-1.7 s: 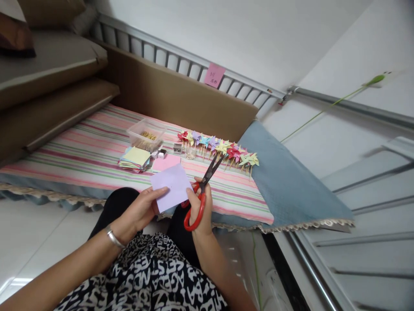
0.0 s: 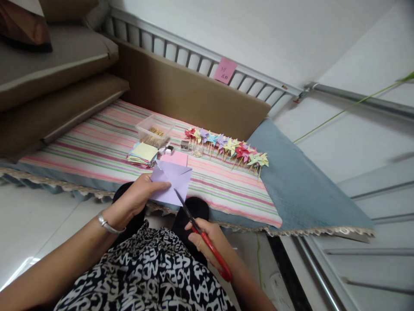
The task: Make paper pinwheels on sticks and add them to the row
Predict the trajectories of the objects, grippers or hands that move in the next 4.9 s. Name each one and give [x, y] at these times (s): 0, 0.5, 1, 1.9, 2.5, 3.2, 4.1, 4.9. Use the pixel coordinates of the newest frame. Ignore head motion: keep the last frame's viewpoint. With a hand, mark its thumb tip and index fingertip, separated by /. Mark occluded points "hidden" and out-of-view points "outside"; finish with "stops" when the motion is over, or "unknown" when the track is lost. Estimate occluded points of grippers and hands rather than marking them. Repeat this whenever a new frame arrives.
purple pinwheel paper: [171, 182] [172, 182] [171, 182] [163, 167] [189, 132] [180, 138] [180, 137] [184, 141]
red-handled scissors: [197, 229] [197, 229] [197, 229] [215, 204] [222, 182] stops
left hand: [172, 184]/[171, 182] [172, 185]/[170, 183] [172, 185]/[171, 182] [162, 168]/[163, 165] [186, 132]/[187, 129] [181, 137]/[179, 134] [181, 139]/[179, 136] [185, 141]/[184, 139]
right hand: [188, 236]/[185, 232] [187, 236]/[186, 232] [188, 236]/[187, 234] [210, 203]/[212, 196] [199, 137]/[193, 142] [185, 143]/[188, 140] [181, 144]/[179, 144] [186, 144]/[185, 145]

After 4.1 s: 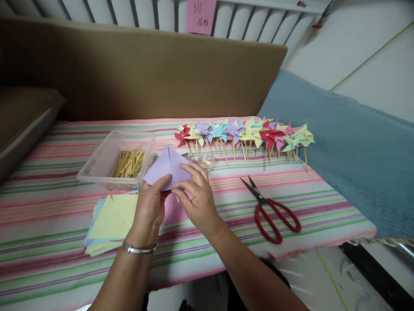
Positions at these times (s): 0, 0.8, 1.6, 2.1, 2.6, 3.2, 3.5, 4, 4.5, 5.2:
purple pinwheel paper: [169, 170] [181, 175] [181, 180] [186, 187] [186, 182] [160, 175] [158, 174] [172, 176] [177, 178] [184, 188]
left hand: [173, 174]/[167, 165] [182, 177]/[177, 170] [183, 181]/[177, 171] [190, 189]/[185, 180] [187, 183]/[184, 179] [158, 176]/[157, 174] [156, 176]/[154, 175] [173, 180]/[171, 180] [179, 183]/[177, 183] [183, 192]/[182, 191]
right hand: [176, 188]/[172, 188] [185, 180]/[185, 183] [192, 177]/[197, 159] [190, 189]/[192, 161] [187, 181]/[192, 164] [182, 187]/[172, 180] [177, 191]/[169, 192] [179, 187]/[177, 188] [182, 183]/[182, 185] [192, 183]/[196, 157]

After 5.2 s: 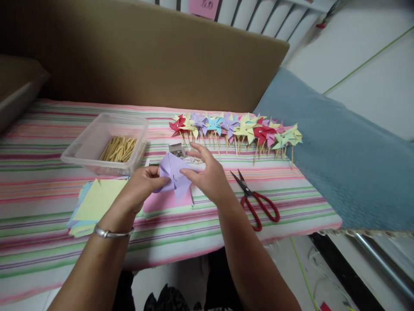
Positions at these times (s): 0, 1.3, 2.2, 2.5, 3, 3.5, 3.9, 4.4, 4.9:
purple pinwheel paper: [173, 175] [176, 171] [155, 167] [163, 169] [164, 170] [167, 171] [170, 179] [175, 184] [176, 172]
left hand: [172, 179]/[172, 178] [177, 170]/[173, 167] [157, 166]/[154, 164] [167, 169]/[164, 167] [170, 171]/[167, 170] [173, 172]/[169, 170] [172, 181]/[171, 177] [178, 186]/[178, 180] [180, 172]/[177, 169]
right hand: [182, 171]/[187, 145] [179, 168]/[183, 149] [169, 176]/[166, 177] [170, 171]/[170, 173] [172, 170]/[172, 173] [174, 170]/[173, 173] [181, 172]/[181, 149] [181, 186]/[171, 164] [179, 168]/[184, 151]

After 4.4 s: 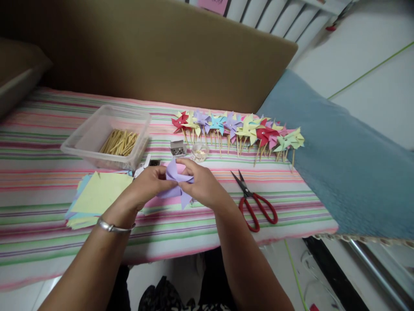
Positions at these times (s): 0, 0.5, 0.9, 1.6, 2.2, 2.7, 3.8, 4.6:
purple pinwheel paper: [177, 181] [178, 168] [169, 166] [149, 159] [152, 160] [165, 166] [166, 166] [170, 169]
left hand: [179, 183]/[179, 177] [183, 169]/[179, 166] [173, 165]/[169, 162] [150, 158]/[145, 156] [154, 161]/[151, 157] [170, 167]/[167, 165] [171, 166]/[167, 165] [176, 168]/[174, 165]
right hand: [182, 183]/[173, 160] [181, 164]/[187, 148] [176, 167]/[181, 149] [177, 178]/[160, 165] [171, 174]/[164, 173] [171, 169]/[170, 170] [176, 166]/[175, 165] [173, 170]/[173, 172]

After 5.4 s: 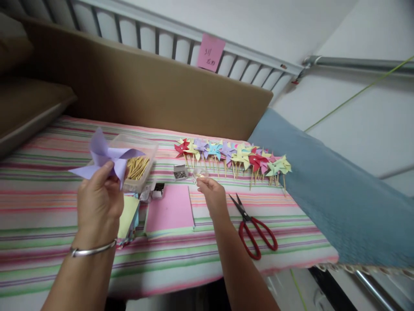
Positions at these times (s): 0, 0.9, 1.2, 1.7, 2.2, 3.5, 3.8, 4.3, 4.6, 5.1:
purple pinwheel paper: [109, 161] [67, 158] [68, 161] [84, 164] [166, 181] [181, 190] [181, 190] [181, 191] [182, 192] [183, 194]
left hand: [119, 160]/[111, 167] [75, 158]/[66, 161] [76, 161]/[69, 163] [90, 162]/[86, 166] [170, 179]/[163, 181] [185, 189]/[183, 184] [185, 189]/[183, 186] [187, 189]/[185, 187] [187, 190]/[185, 188] [189, 193]/[187, 189]
right hand: [199, 181]/[198, 180] [160, 189]/[160, 189] [159, 190]/[160, 188] [162, 188]/[161, 193] [189, 191]/[192, 192] [185, 193]/[183, 194] [185, 193]/[184, 194] [186, 192]/[185, 193] [187, 192]/[187, 194] [188, 193]/[192, 192]

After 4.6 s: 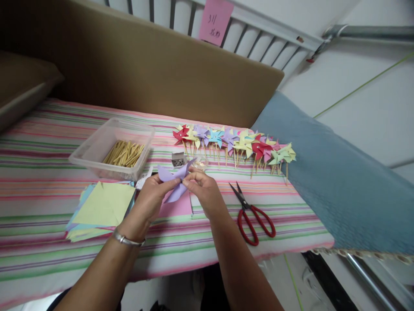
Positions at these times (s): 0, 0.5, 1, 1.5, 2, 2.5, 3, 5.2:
left hand: [183, 179]/[181, 176] [186, 183]/[184, 178] [183, 182]/[181, 180] [184, 181]/[182, 180] [184, 182]/[179, 185] [183, 182]/[179, 185] [184, 181]/[181, 179] unknown
right hand: [184, 181]/[184, 183] [185, 182]/[189, 181] stops

